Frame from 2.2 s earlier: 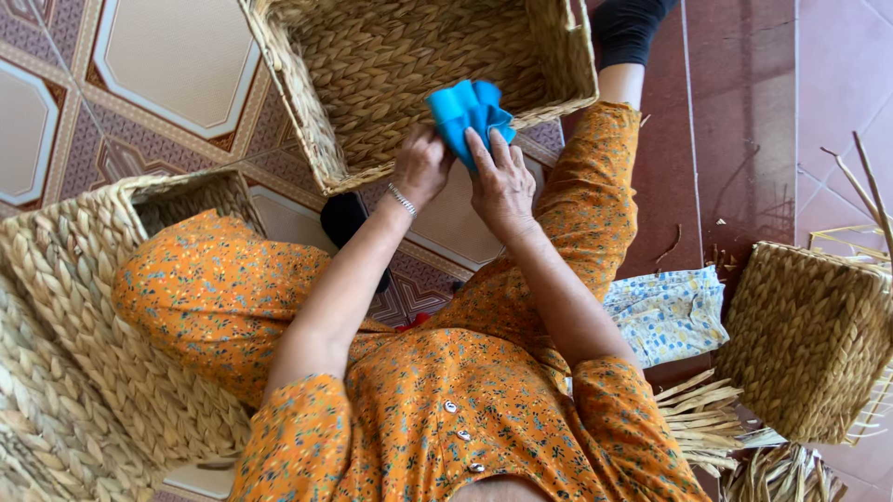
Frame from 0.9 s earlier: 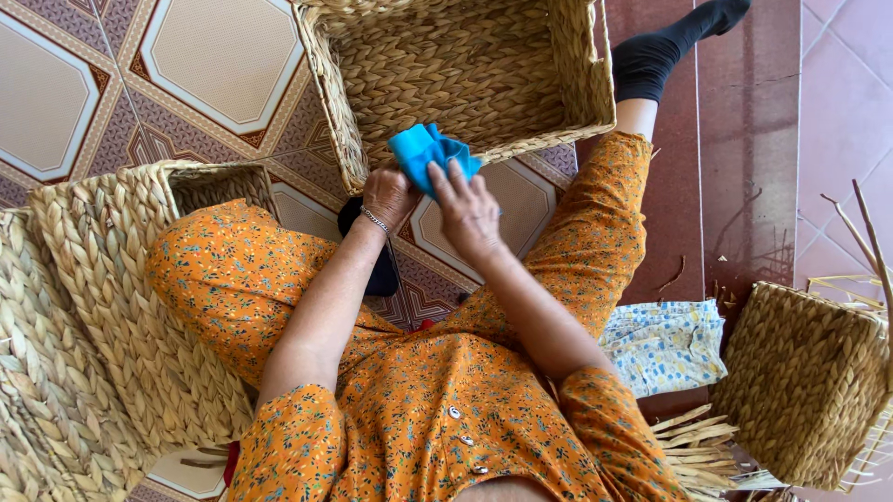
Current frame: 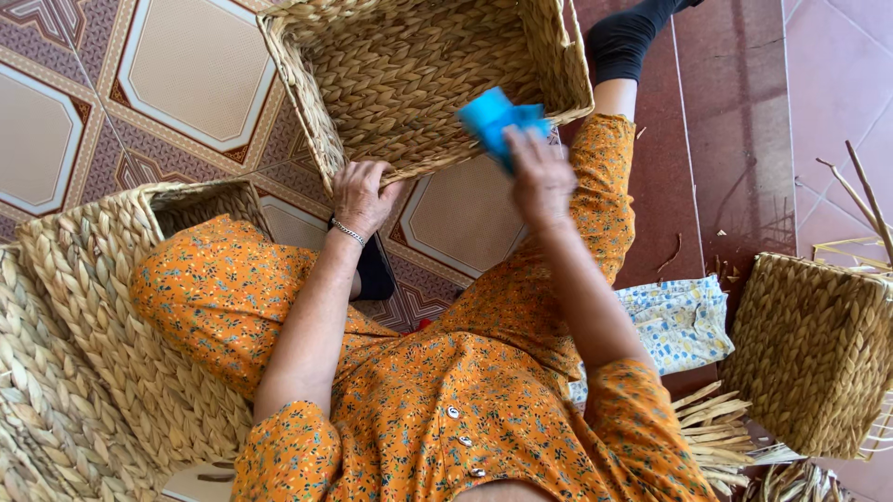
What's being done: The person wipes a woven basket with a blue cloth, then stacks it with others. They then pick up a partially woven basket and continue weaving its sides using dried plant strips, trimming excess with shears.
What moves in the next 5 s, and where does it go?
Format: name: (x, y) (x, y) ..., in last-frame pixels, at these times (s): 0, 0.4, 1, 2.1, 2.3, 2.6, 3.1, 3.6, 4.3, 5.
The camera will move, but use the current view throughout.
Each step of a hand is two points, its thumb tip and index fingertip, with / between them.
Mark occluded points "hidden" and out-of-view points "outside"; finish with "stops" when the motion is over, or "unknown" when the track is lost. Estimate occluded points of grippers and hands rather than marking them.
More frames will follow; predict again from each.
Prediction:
blue cloth: (500, 123) (636, 109) (370, 217) (594, 52) (397, 149) (437, 136) (605, 68) (575, 38) (438, 79) (484, 26)
rectangular woven basket: (426, 77) (441, 80) (473, 101) (444, 121) (464, 107) (449, 107) (441, 103) (401, 61) (434, 108) (436, 110)
left hand: (398, 184)/(387, 168) (409, 153)/(390, 163) (349, 111)/(336, 138) (342, 96)/(329, 127) (340, 100)/(335, 115) (330, 145)/(290, 113) (397, 219)/(292, 175) (322, 134)/(271, 115) (314, 151)/(304, 151) (315, 157)/(315, 151)
right hand: (528, 166)/(509, 129) (632, 138)/(662, 101) (421, 255)/(382, 232) (603, 80)/(613, 38) (458, 203)/(412, 170) (492, 173)/(458, 158) (611, 63)/(624, 28) (576, 30)/(583, 2) (465, 135)/(438, 97) (492, 81)/(478, 29)

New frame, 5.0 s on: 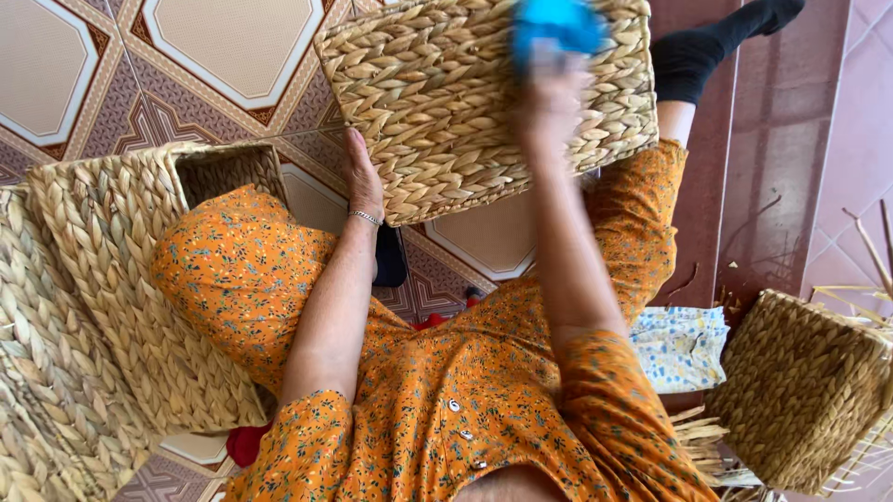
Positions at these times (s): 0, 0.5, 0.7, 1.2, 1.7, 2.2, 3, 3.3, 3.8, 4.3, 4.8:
blue cloth: (555, 28) (619, 3) (585, 30) (631, 121) (428, 184) (454, 158) (361, 133) (584, 14) (335, 106) (631, 91) (516, 151)
rectangular woven basket: (481, 105) (477, 97) (483, 101) (490, 106) (485, 98) (482, 110) (491, 95) (483, 99) (500, 90) (491, 108) (493, 112)
left hand: (350, 136)/(348, 127) (348, 134)/(354, 124) (349, 138)/(355, 128) (345, 132)/(354, 121) (349, 133)/(347, 118) (345, 134)/(345, 125) (373, 179)/(378, 161) (366, 178)/(381, 167) (361, 175)/(380, 160) (358, 174)/(375, 159) (361, 164)/(377, 149)
right hand: (551, 87)/(549, 30) (633, 29)/outside (588, 82)/(595, 29) (615, 163)/(639, 127) (469, 227)/(442, 199) (482, 213)/(458, 176) (382, 190)/(372, 150) (599, 47)/outside (371, 171)/(342, 122) (602, 133)/(633, 98) (539, 197)/(529, 164)

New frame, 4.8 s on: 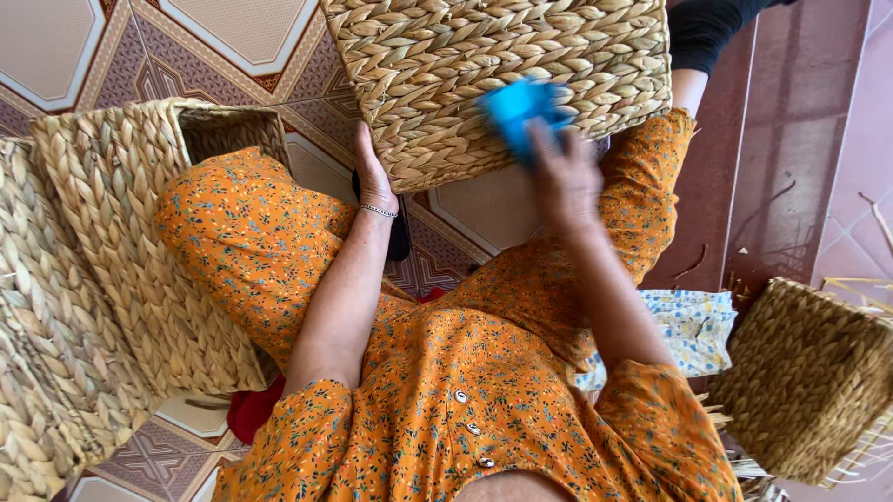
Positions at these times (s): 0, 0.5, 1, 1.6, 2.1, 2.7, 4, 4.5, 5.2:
blue cloth: (522, 114) (692, 78) (624, 16) outside (395, 85) (752, 7) outside (238, 14) (171, 28)
rectangular woven basket: (500, 77) (501, 77) (480, 51) (490, 30) (507, 16) (524, 49) (266, 61) (49, 384) (105, 326)
left hand: (364, 127)/(381, 115) (387, 113)/(374, 109) (358, 66)/(299, 30) (354, 58)/(311, 29) (340, 54)/(342, 37) (327, 118)/(356, 107) (202, 438)/outside (248, 475)/outside (270, 411)/(238, 421)
right hand: (545, 165)/(535, 127) (696, 85)/(700, 75) outside (698, 14)/outside (443, 142)/(414, 97) (780, 0)/(765, 2) outside outside outside

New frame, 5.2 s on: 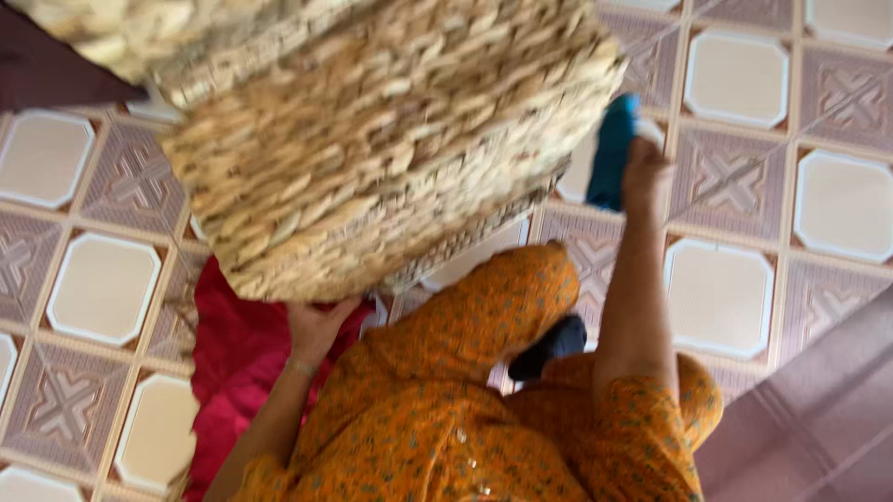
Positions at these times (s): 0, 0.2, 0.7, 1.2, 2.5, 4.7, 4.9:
blue cloth: (613, 151) (631, 159) (598, 166) (617, 160) outside (646, 100) (644, 158)
rectangular woven basket: (398, 153) (376, 172) (441, 149) (427, 143) outside outside outside
left hand: (357, 296)/(328, 271) (377, 283)/(361, 262) (379, 290)/(360, 268) (371, 302)/(366, 286) outside unknown
right hand: (641, 135)/(631, 140) (646, 149)/(659, 131) (591, 165)/(601, 114) (617, 145)/(635, 100) outside (652, 106)/(680, 63) (643, 162)/(657, 137)

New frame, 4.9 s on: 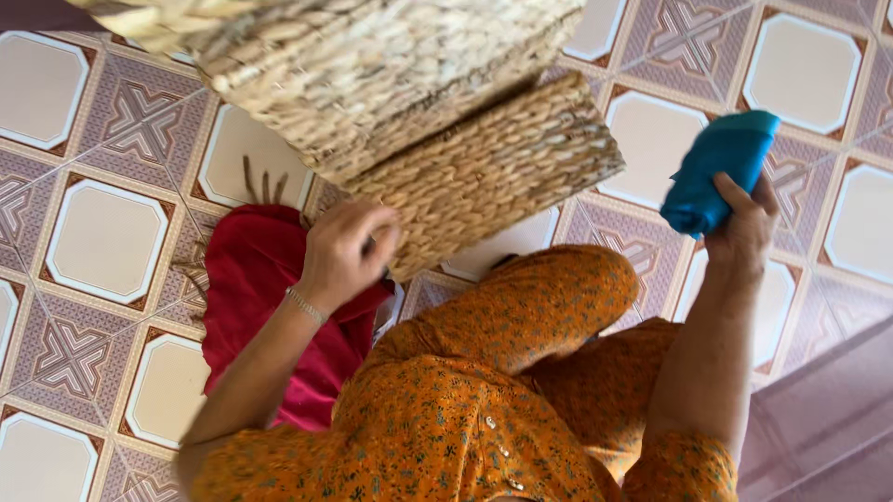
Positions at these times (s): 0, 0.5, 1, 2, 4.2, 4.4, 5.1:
blue cloth: (717, 173) (666, 153) (684, 166) outside outside outside (468, 43)
rectangular woven basket: (488, 174) (484, 182) (513, 184) outside hidden hidden hidden
left hand: (399, 224)/(393, 212) (387, 196)/(384, 193) (438, 205)/(411, 198) unknown
right hand: (718, 179)/(736, 151) (661, 162)/(669, 147) (673, 166)/(679, 161) outside (329, 34)/outside outside (511, 74)/(465, 47)

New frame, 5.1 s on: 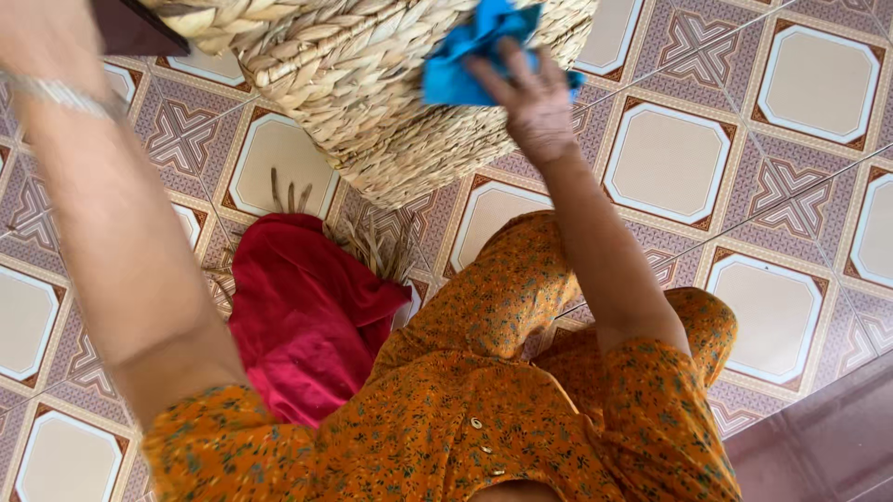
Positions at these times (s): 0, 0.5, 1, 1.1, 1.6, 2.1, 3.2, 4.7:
blue cloth: (481, 56) (465, 105) (591, 70) (632, 92) (586, 91) (556, 125) (651, 126) (859, 387)
rectangular woven basket: (377, 49) (377, 49) (377, 49) (377, 49) (419, 52) (394, 66) (358, 45) hidden
rectangular woven basket: hidden (217, 23) (217, 23) (217, 23) (267, 19) (295, 47) outside hidden
stack of woven baskets: (419, 146) (419, 146) (419, 146) (419, 146) (451, 105) (415, 127) (406, 140) hidden
right hand: (522, 84)/(478, 58) (451, 154)/(455, 110) (595, 106)/(590, 76) (622, 108)/(644, 66) (585, 71)/(583, 28) (555, 113)/(564, 60) (632, 153)/(700, 92) outside

